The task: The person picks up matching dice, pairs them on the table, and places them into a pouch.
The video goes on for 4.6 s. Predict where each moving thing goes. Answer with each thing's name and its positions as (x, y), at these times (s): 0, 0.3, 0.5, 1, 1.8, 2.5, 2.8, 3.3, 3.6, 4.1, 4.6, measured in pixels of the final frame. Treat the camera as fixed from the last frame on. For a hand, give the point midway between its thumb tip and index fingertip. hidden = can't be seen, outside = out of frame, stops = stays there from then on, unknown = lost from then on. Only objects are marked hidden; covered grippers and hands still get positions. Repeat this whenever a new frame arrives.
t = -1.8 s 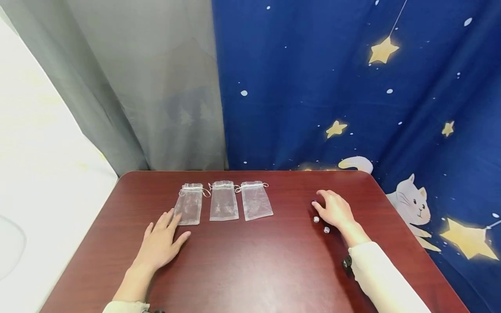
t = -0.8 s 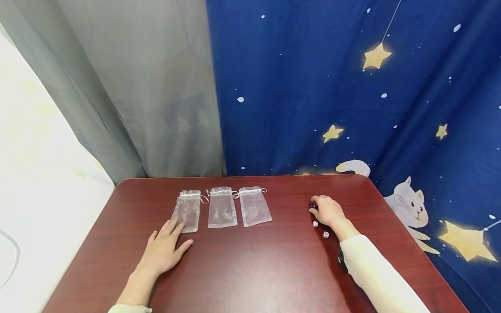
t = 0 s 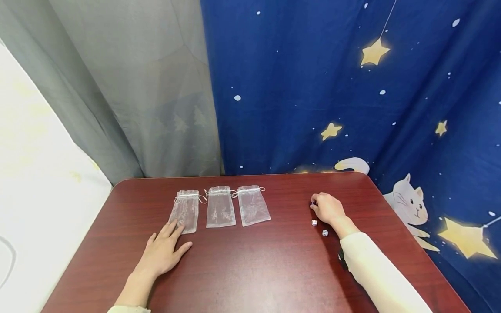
blue die: (312, 203) (310, 202) (307, 201) (304, 203) (294, 208) (284, 218) (278, 222) (270, 227) (266, 230) (257, 235) (247, 241)
right hand: (307, 205) (305, 203) (302, 203) (298, 204) (287, 210) (278, 219) (272, 224) (264, 230) (260, 232) (252, 236) (241, 243)

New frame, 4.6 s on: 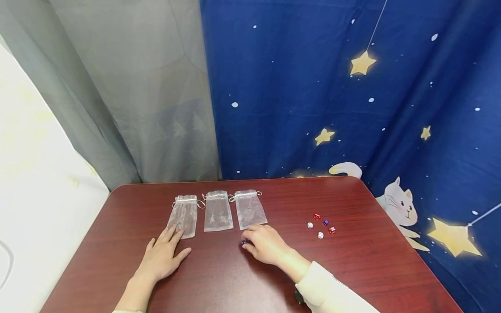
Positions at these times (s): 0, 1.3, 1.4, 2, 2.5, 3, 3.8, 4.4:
blue die: (244, 243) (233, 253) stops
right hand: (238, 245) (226, 257) (226, 255) (247, 239) (265, 230) (274, 229) (290, 226) (299, 225)

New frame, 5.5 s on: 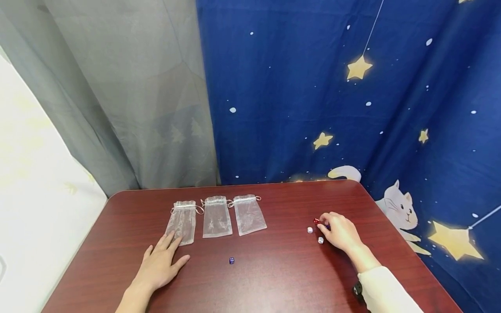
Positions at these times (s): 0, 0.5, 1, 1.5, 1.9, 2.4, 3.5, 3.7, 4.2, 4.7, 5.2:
blue die: (326, 227) (326, 227) (326, 227) (326, 226) (326, 226) (326, 226) (314, 222) (312, 223) (303, 227) (296, 230) (289, 233)
right hand: (316, 226) (320, 224) (321, 227) (321, 229) (321, 229) (321, 229) (308, 225) (304, 226) (296, 231) (289, 234) (283, 237)

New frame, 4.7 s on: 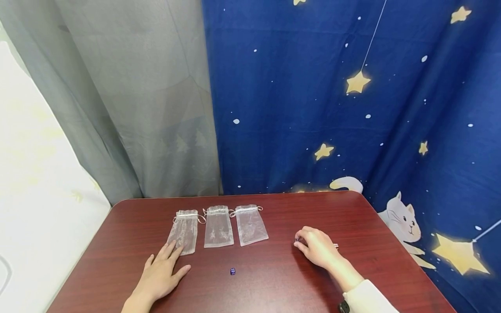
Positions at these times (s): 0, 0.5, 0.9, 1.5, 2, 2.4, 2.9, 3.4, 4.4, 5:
blue die: (297, 239) (291, 243) (283, 246) (273, 251) (263, 256) (257, 261) (255, 263) stops
right hand: (291, 244) (284, 247) (278, 250) (268, 254) (258, 259) (252, 264) (250, 269) (250, 269) (253, 257) (255, 252)

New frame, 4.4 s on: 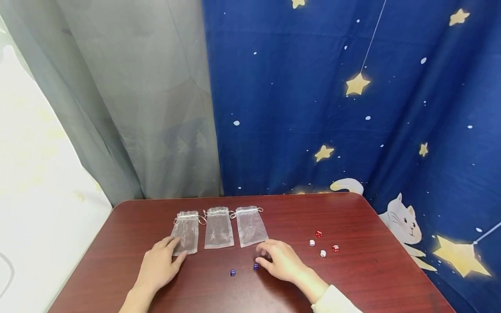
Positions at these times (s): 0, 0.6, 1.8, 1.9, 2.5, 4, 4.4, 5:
sheer white drawstring pouch: (186, 233) (186, 234) (205, 219) (207, 218) (224, 224) (235, 230) (233, 235) (232, 233)
left hand: (177, 246) (165, 238) (189, 231) (190, 230) (206, 234) (219, 227) (213, 228) (210, 222)
right hand: (253, 258) (255, 253) (249, 235) (249, 234) (247, 223) (242, 226) (239, 229) (243, 225)

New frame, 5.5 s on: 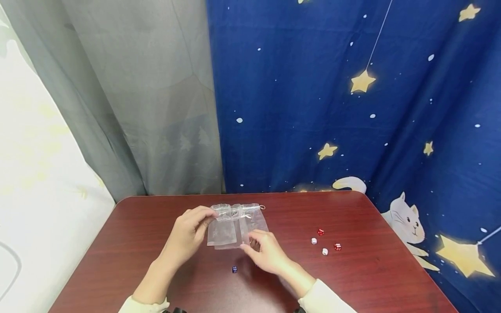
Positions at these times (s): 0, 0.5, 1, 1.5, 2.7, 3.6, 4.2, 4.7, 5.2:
blue die: (234, 270) (234, 268) (234, 267) (236, 260) (262, 220) (240, 214) (224, 253) stops
right hand: (238, 247) (226, 262) (227, 269) (229, 261) (256, 223) (234, 213) (242, 218) (250, 235) (251, 249)

